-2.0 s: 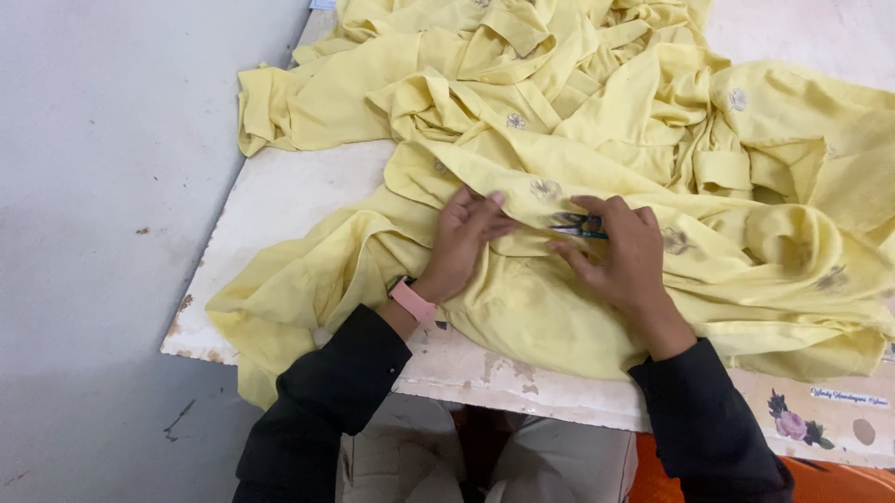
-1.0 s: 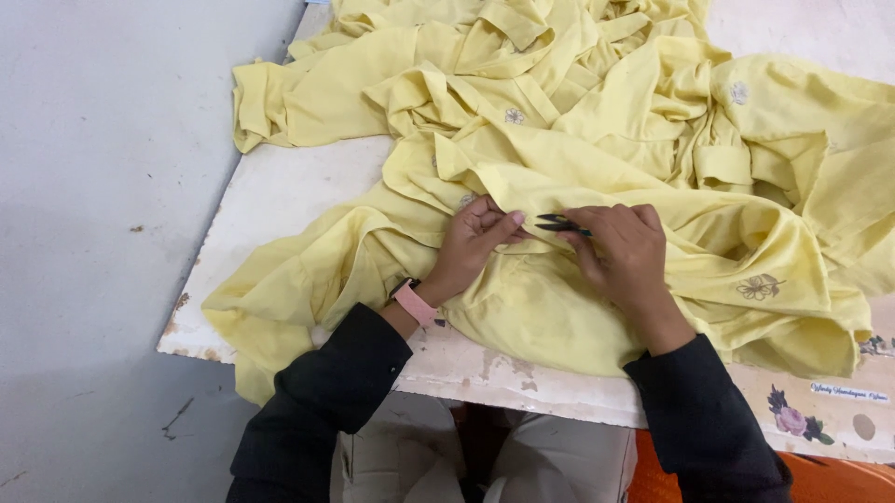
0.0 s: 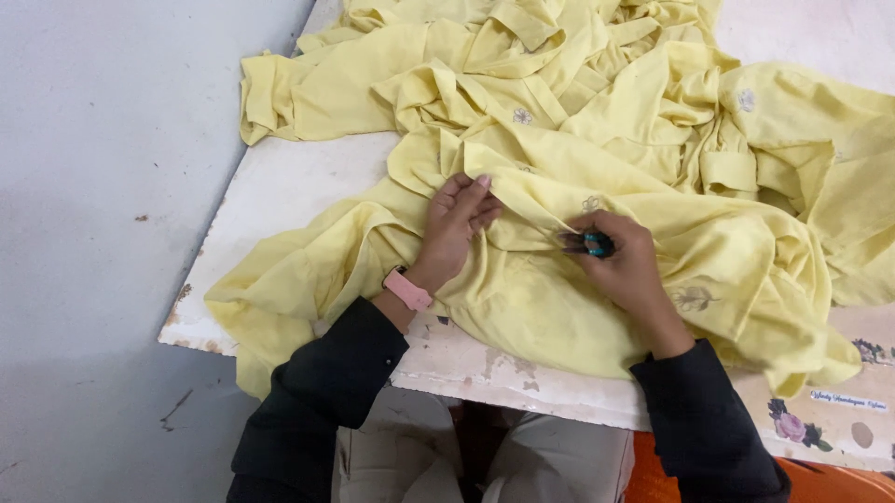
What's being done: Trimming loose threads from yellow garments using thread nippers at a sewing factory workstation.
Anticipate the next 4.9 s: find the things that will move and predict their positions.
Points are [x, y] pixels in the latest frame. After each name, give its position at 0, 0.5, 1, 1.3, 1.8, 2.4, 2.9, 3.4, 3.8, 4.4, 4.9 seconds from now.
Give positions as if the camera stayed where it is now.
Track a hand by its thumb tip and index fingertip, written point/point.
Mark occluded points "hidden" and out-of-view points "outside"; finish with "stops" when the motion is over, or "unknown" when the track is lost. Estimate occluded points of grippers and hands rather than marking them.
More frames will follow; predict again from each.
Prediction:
teal-handled thread nippers: [587, 243] [588, 224] [578, 233] [569, 235] [585, 246] [574, 230] [550, 240] [541, 245] [537, 247] [552, 246] [618, 236]
yellow flower-embroidered garment: [538, 263] [547, 270] [546, 270] [543, 271] [545, 275] [540, 269] [535, 271] [535, 271] [534, 276] [538, 275] [544, 245]
left hand: [481, 178]/[479, 185] [531, 217]/[524, 220] [534, 223]/[524, 217] [533, 222]/[530, 218] [548, 240]/[536, 227] [512, 199]/[509, 202] [516, 208]/[512, 208] [518, 214]/[512, 213] [519, 216]/[513, 212] [522, 216]/[515, 212] [569, 314]/[580, 281]
right hand: [563, 247]/[573, 227] [560, 235]/[584, 201] [565, 235]/[574, 219] [562, 235]/[568, 221] [558, 246]/[560, 240] [564, 233]/[575, 215] [553, 238]/[556, 229] [547, 245]/[549, 237] [542, 246]/[548, 239] [548, 249]/[555, 231] [588, 217]/[597, 221]

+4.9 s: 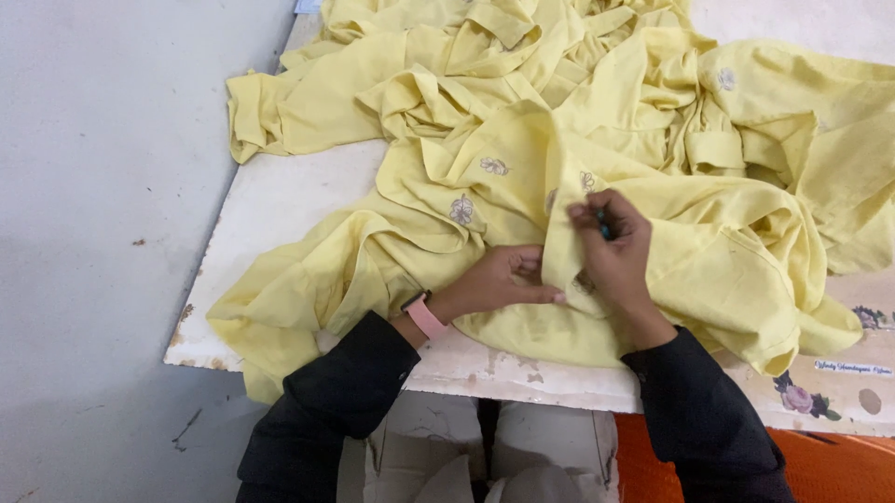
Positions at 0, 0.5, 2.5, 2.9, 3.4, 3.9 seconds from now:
teal-handled thread nippers: [603, 222] [686, 187] hidden outside outside [807, 308]
yellow flower-embroidered garment: [531, 238] [545, 225] [589, 254] [531, 270] [537, 264] [498, 299]
left hand: [561, 303]/[569, 270] [547, 257]/[554, 245] [335, 42]/[340, 34] [279, 86]/[276, 57] [274, 106]/[262, 59] [725, 340]/[644, 315]
right hand: [572, 206]/[581, 210] [676, 167]/[672, 186] outside [881, 202]/outside outside [740, 281]/[745, 274]

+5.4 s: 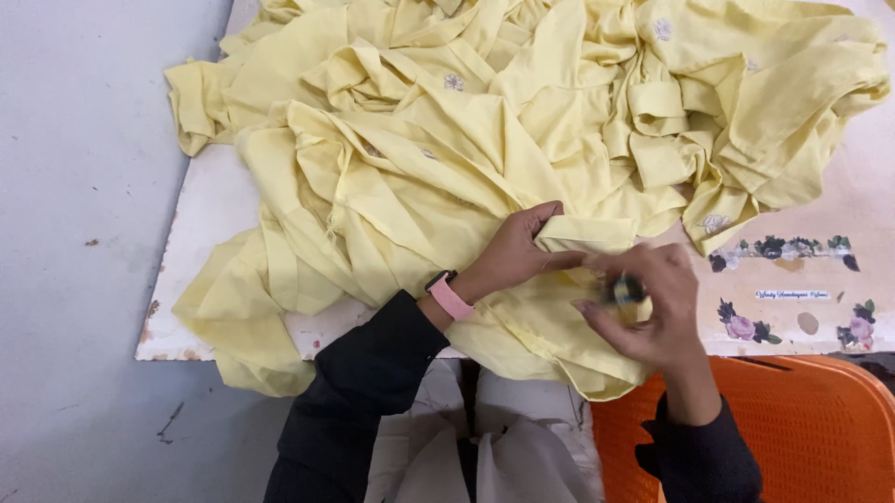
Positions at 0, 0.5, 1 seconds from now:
teal-handled thread nippers: [622, 289] [585, 248] [590, 247]
right hand: [576, 301]/[584, 265] [613, 255]/[595, 245] [621, 249]/[606, 246]

